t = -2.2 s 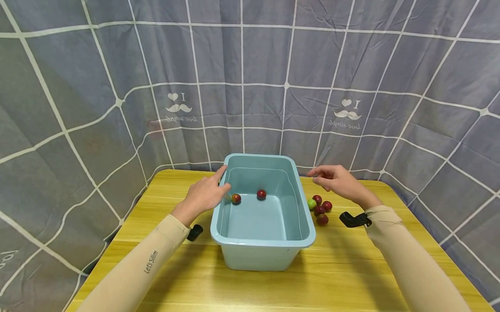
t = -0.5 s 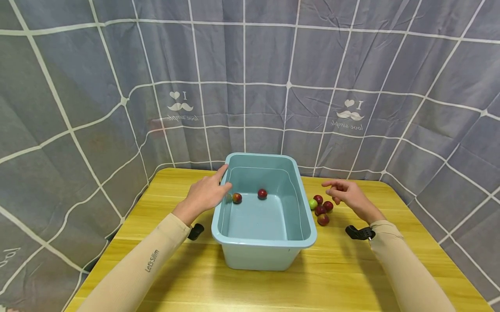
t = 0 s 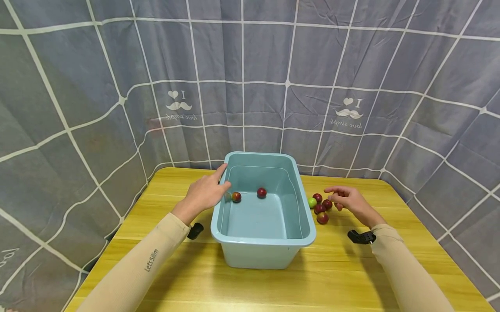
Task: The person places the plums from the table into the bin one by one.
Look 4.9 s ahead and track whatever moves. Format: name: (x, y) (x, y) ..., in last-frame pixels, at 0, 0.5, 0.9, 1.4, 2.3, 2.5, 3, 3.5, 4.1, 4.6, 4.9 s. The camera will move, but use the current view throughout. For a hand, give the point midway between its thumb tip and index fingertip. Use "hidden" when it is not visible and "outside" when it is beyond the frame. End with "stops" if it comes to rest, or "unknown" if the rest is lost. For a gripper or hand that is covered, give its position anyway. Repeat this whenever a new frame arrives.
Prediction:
right hand: (325, 195) (324, 204) (325, 207) (325, 211) (321, 215) stops

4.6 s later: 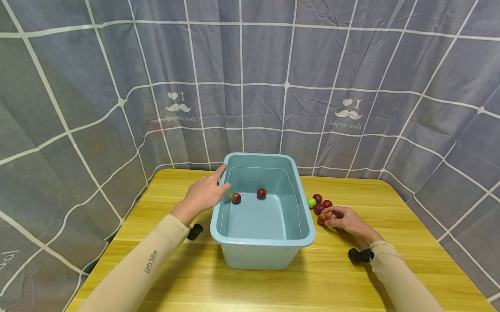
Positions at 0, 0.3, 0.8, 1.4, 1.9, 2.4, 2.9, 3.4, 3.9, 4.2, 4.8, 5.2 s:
red plum with yellowish patch: (323, 219) (323, 219) (323, 220) (323, 219) (325, 215) (327, 211) (326, 206) (326, 201) (326, 195) (325, 193) (323, 188) (321, 183)
right hand: (321, 219) (322, 219) (321, 220) (322, 218) (324, 216) (325, 212) (324, 206) (324, 201) (325, 196) (324, 192) (321, 187) (320, 184)

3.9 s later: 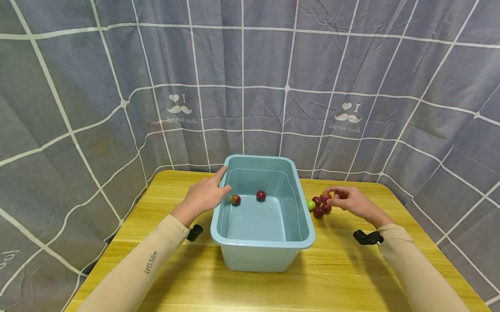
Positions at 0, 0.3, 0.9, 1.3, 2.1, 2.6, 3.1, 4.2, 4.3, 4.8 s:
red plum with yellowish patch: (325, 198) (324, 195) (322, 190) (321, 186) (316, 180) (312, 176) (307, 174) (290, 176) (287, 176) (276, 177)
right hand: (324, 198) (323, 194) (321, 189) (319, 186) (314, 181) (311, 177) (306, 176) (288, 176) (285, 177) (274, 178)

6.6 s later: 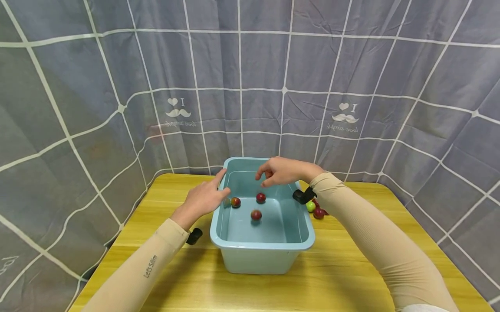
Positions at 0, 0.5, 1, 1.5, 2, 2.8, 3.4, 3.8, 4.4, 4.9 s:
right hand: (256, 185) (264, 184) (278, 184) (289, 183) (300, 183) (311, 187) (318, 194) (321, 197) (326, 198) (328, 202)

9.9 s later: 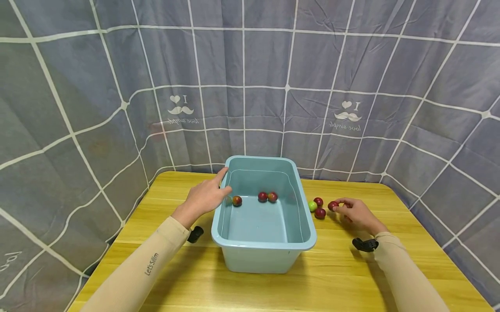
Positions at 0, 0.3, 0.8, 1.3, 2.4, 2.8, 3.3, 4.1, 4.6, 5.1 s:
dark red plum: (333, 206) (333, 203) (332, 196) (328, 191) (317, 179) (311, 175) (302, 171) (283, 171) (276, 173) (271, 176)
right hand: (331, 206) (332, 204) (331, 196) (326, 190) (316, 179) (309, 176) (300, 172) (280, 173) (272, 176) (268, 178)

